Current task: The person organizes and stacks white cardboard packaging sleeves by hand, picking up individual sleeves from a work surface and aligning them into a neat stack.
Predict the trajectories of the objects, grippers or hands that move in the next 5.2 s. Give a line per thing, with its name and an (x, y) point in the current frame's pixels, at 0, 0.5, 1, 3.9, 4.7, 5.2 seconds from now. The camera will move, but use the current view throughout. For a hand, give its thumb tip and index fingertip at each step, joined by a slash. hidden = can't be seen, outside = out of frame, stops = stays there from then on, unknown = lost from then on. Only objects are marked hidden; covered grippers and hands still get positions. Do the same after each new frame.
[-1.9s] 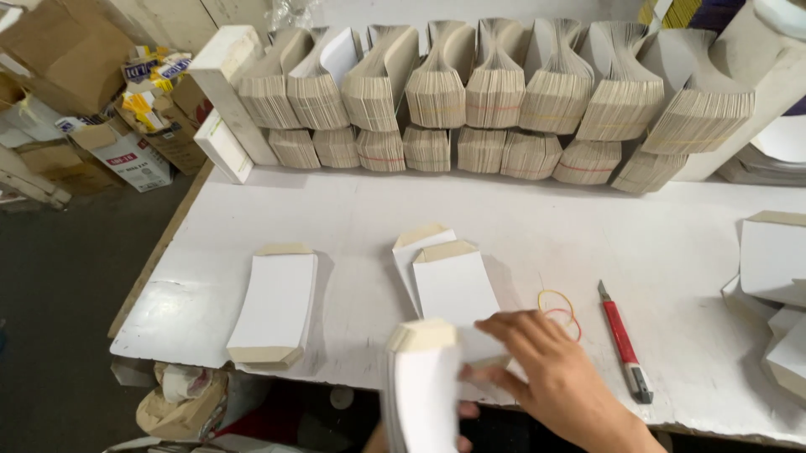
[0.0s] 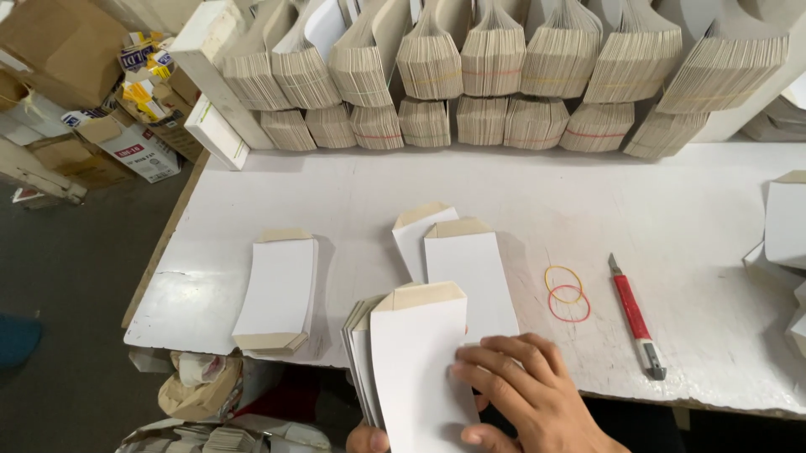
stack of white cardboard sleeves: (418, 375) (426, 378) (421, 375) (455, 400) (376, 369) (460, 385)
right hand: (461, 432)/(462, 363) (466, 429)/(474, 375) (466, 443)/(464, 426) (476, 307)/(472, 321) (478, 374)/(481, 357) (465, 369)/(481, 337)

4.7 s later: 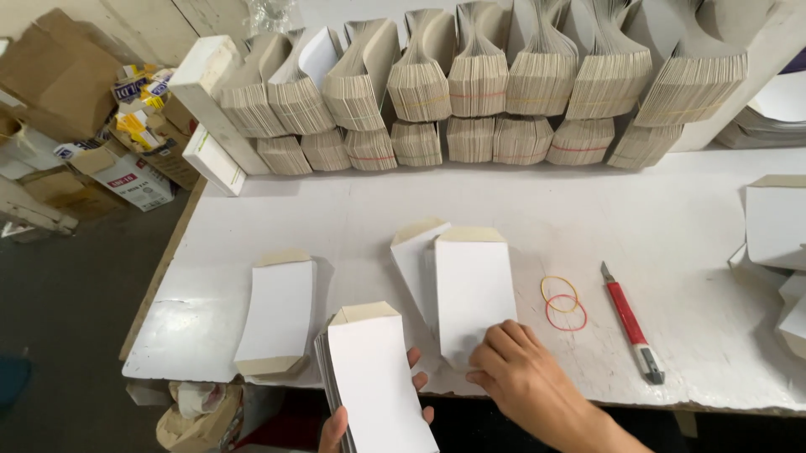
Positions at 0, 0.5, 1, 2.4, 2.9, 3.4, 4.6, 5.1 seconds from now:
stack of white cardboard sleeves: (374, 384) (457, 393) (371, 379) hidden (464, 390) (408, 397) (471, 400) (454, 406)
right hand: (475, 382)/(476, 366) (461, 377)/(475, 344) (469, 378)/(469, 344) (460, 413)/(476, 411) (470, 344)/(479, 318) (468, 379)/(472, 345) (480, 338)/(480, 315) (455, 395)/(441, 329)

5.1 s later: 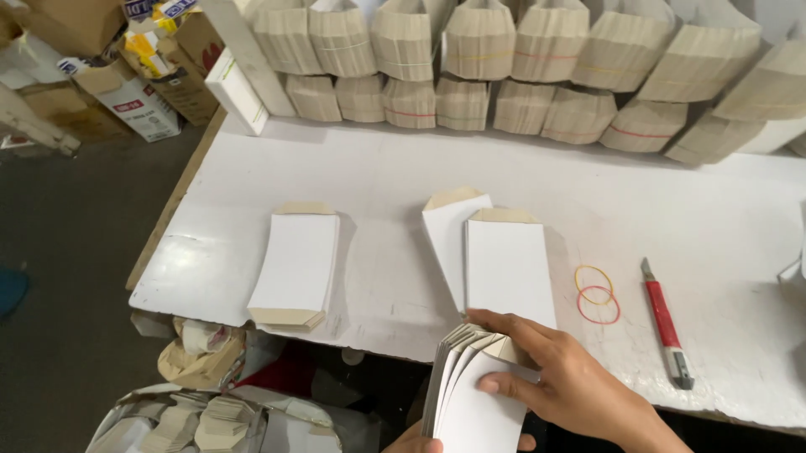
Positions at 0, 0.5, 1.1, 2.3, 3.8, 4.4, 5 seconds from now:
stack of white cardboard sleeves: (476, 398) (538, 310) (588, 206) (584, 195) (589, 194) (592, 193) (592, 202)
right hand: (480, 388)/(469, 315) (590, 278)/(600, 258) (620, 218)/(649, 194) (632, 210)/(673, 173) (649, 200)/(653, 187) (660, 202)/(664, 192) (644, 215)/(667, 190)

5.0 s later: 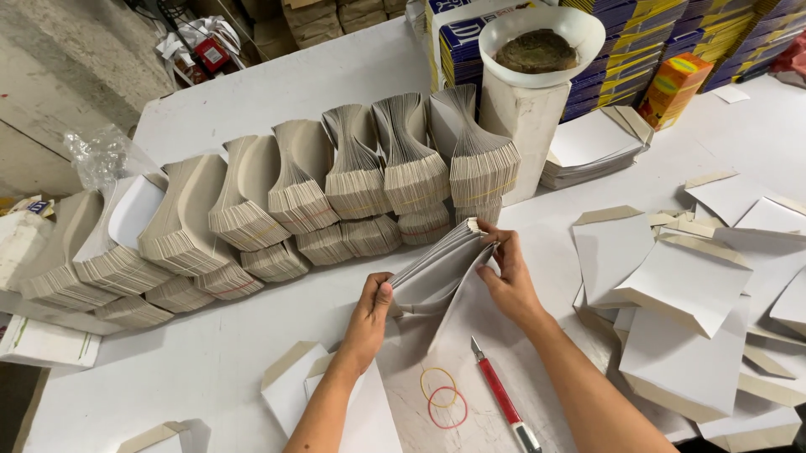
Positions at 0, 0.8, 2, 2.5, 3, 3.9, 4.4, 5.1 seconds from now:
stack of white cardboard sleeves: (438, 274) (441, 276) (486, 422) (394, 431) outside outside stops
left hand: (384, 283)/(397, 283) (394, 285)/(404, 284) (451, 429)/(449, 394) outside outside unknown
right hand: (482, 269)/(486, 245) (478, 266)/(489, 249) (530, 328)/(494, 368) (509, 327)/(484, 337) (491, 361)/(480, 368) outside unknown

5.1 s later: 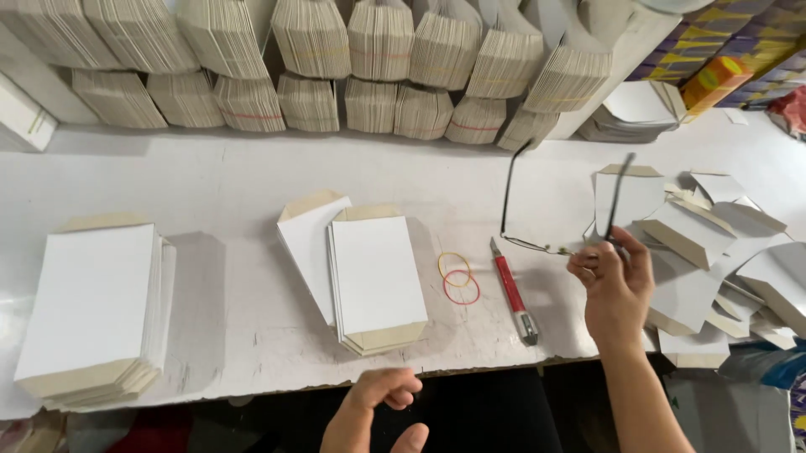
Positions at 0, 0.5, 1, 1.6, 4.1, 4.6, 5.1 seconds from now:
stack of white cardboard sleeves: hidden hidden (389, 277) (380, 391) (266, 368) (337, 362) (252, 360)
black-framed eyeglasses: (560, 239) (541, 234) stops
left hand: (424, 425)/(402, 371) (359, 396)/(353, 379) (329, 372)/(330, 356) (288, 399)/(320, 323) (267, 447)/(262, 357) unknown
right hand: (608, 250)/(611, 234) (559, 250)/(578, 231) (399, 357)/(405, 343) (399, 332)/(410, 283) (384, 382)/(396, 373) (362, 319)/(372, 269) (373, 326)/(373, 307)

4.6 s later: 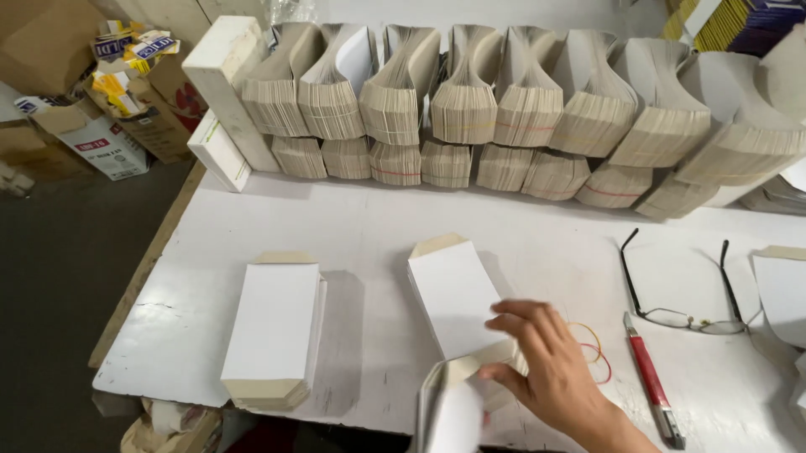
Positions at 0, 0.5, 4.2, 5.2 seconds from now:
stack of white cardboard sleeves: (450, 409) (366, 383) (403, 351) (410, 370)
right hand: (477, 371)/(493, 321) (482, 376)/(484, 357) unknown

